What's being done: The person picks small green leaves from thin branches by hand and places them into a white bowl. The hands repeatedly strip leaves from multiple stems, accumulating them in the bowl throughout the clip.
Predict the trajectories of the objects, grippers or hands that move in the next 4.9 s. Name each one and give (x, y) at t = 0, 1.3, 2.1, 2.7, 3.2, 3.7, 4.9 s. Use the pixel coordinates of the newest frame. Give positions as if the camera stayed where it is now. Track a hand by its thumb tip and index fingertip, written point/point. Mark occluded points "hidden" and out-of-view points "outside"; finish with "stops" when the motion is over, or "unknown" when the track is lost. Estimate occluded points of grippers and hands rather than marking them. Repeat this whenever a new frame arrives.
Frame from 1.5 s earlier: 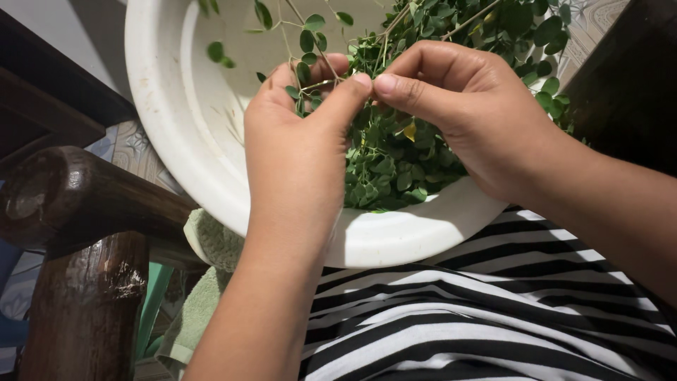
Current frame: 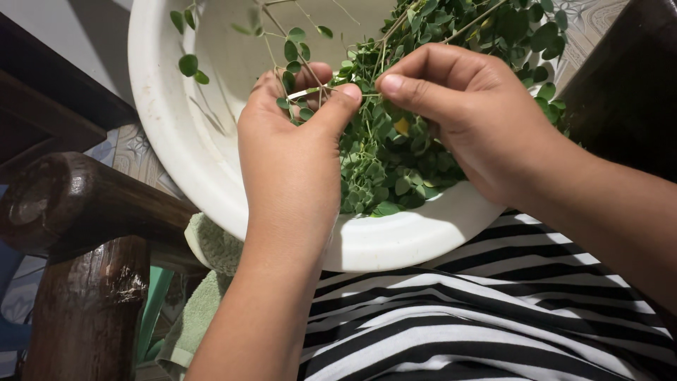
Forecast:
thin leafy moringa branch: (296, 51) (278, 50) (269, 54) (264, 55) (259, 54) (258, 58) (263, 56)
left hand: (350, 88)/(327, 77) (334, 77)/(311, 66) (342, 79)/(313, 67) (336, 81)/(309, 66) (330, 80)/(302, 69) (330, 76)/(302, 66) (321, 71)/(311, 61)
right hand: (391, 84)/(385, 87) (379, 90)/(369, 94) (384, 89)/(375, 98) (391, 80)/(390, 90) (387, 87)/(382, 101) (392, 81)/(393, 93) (397, 87)/(389, 95)

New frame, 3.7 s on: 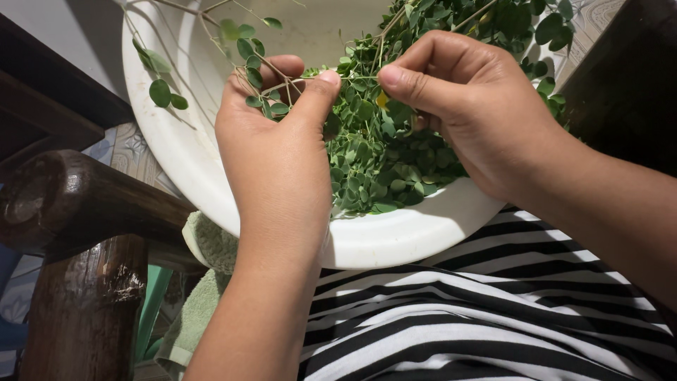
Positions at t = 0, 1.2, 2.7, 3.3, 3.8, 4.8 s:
thin leafy moringa branch: (254, 53) (259, 51) (264, 68) (266, 70) stops
left hand: (327, 71)/(299, 62) (318, 67)/(309, 56) (351, 81)/(334, 89) (352, 77)/(332, 87) (351, 75)/(332, 87) (352, 84)/(327, 93)
right hand: (391, 77)/(392, 89) (396, 83)/(387, 90) (395, 85)/(387, 53) (389, 94)/(386, 63) (389, 94)/(373, 58) (384, 113)/(366, 77)

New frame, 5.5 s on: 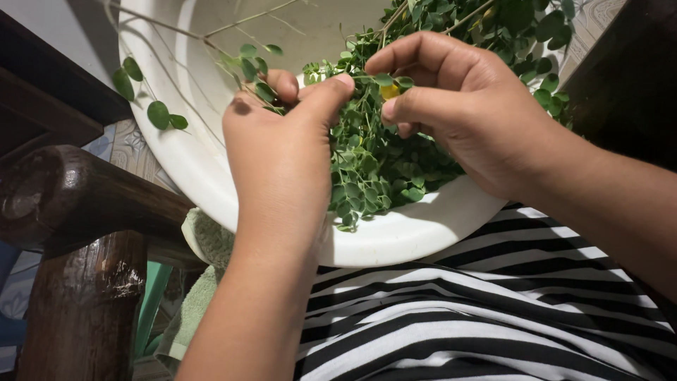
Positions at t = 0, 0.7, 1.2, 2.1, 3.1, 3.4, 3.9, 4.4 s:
thin leafy moringa branch: (252, 72) (271, 74) (275, 73) (261, 72) (266, 67) (261, 68) (260, 63) (256, 64)
left hand: (340, 81)/(300, 95) (362, 87)/(320, 100) (364, 88)/(325, 101) (357, 83)/(306, 101) (369, 81)/(304, 89) (360, 83)/(305, 93) (357, 80)/(301, 93) (354, 77)/(300, 90)
right hand: (391, 109)/(372, 69) (380, 103)/(365, 66) (383, 104)/(366, 69) (381, 101)/(376, 105) (383, 94)/(380, 107) (383, 100)/(377, 108) (383, 106)/(377, 113) (391, 102)/(398, 119)

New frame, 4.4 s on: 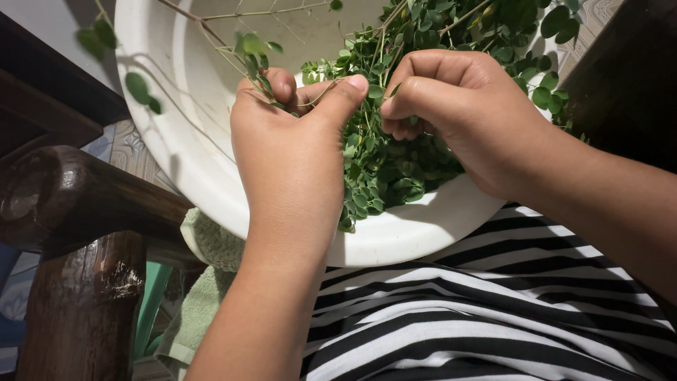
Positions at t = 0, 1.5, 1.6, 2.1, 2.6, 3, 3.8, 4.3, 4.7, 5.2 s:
thin leafy moringa branch: (252, 61) (250, 62) (253, 62) (252, 61) (244, 61) (237, 64) (231, 63) (225, 68) (193, 69) (208, 63)
left hand: (352, 74)/(297, 88) (343, 78)/(297, 82) (344, 76)/(299, 82) (343, 80)/(302, 84) (336, 69)/(292, 81) (329, 74)/(285, 86) (321, 70)/(279, 82) (317, 72)/(274, 86) (287, 69)/(251, 87) (302, 66)/(262, 81)
right hand: (390, 100)/(397, 116) (376, 100)/(360, 98) (373, 103)/(364, 110) (379, 91)/(380, 99) (372, 94)/(359, 107) (378, 91)/(379, 101) (377, 96)/(375, 114) (378, 97)/(372, 118) (379, 92)/(377, 116) (378, 92)/(363, 106)

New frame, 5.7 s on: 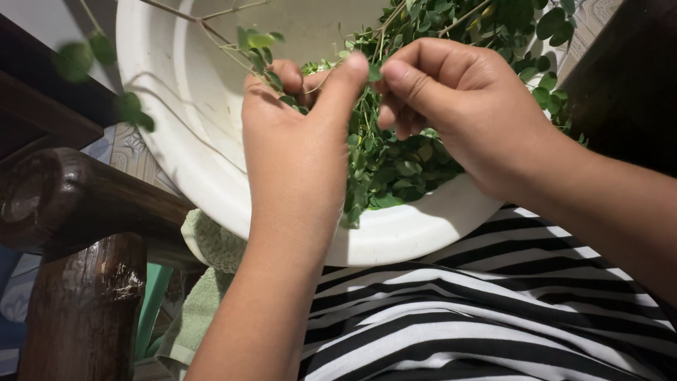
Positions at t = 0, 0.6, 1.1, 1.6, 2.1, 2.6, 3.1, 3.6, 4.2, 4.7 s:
thin leafy moringa branch: (256, 58) (275, 51) (286, 54) (265, 59) (288, 51) (286, 56) (292, 56) (286, 57) (280, 58) (261, 53)
left hand: (349, 61)/(306, 80) (300, 50)/(336, 44) (335, 65)/(342, 46) (306, 67)/(315, 51) (348, 65)/(336, 40) (347, 64)/(335, 39) (350, 62)/(343, 41) (346, 64)/(333, 44) (343, 65)/(324, 38) (325, 59)/(312, 37)
right hand: (395, 70)/(380, 90) (421, 33)/(375, 65) (393, 73)/(390, 78) (414, 53)/(403, 60) (387, 83)/(375, 91) (377, 95)/(367, 109) (387, 80)/(377, 90) (382, 92)/(373, 85) (375, 102)/(377, 109) (374, 97)/(367, 116)

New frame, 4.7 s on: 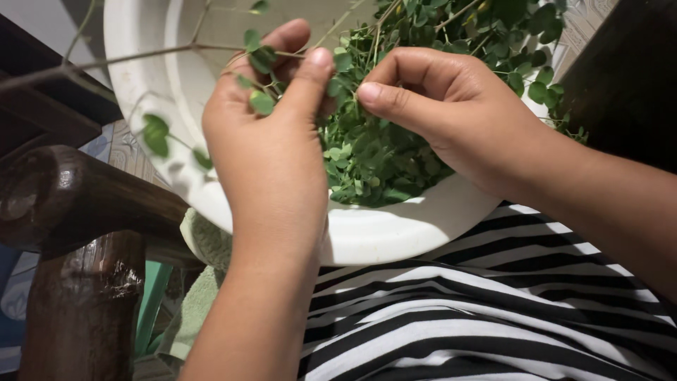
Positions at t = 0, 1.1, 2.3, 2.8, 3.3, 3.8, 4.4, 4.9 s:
thin leafy moringa branch: (254, 51) (255, 51) (265, 47) (254, 46) (275, 57) (290, 61) (264, 63) (237, 65)
left hand: (318, 57)/(306, 34) (315, 47)/(318, 38) (329, 43)/(333, 38) (315, 50)/(320, 42) (335, 50)/(339, 40) (347, 59)/(350, 48) (326, 47)/(329, 36) (290, 38)/(294, 25)
right hand: (369, 95)/(362, 114) (369, 96)/(367, 98) (383, 75)/(361, 88) (377, 83)/(360, 99) (372, 93)/(367, 106) (373, 96)/(363, 107) (375, 94)/(362, 103) (396, 53)/(382, 50)

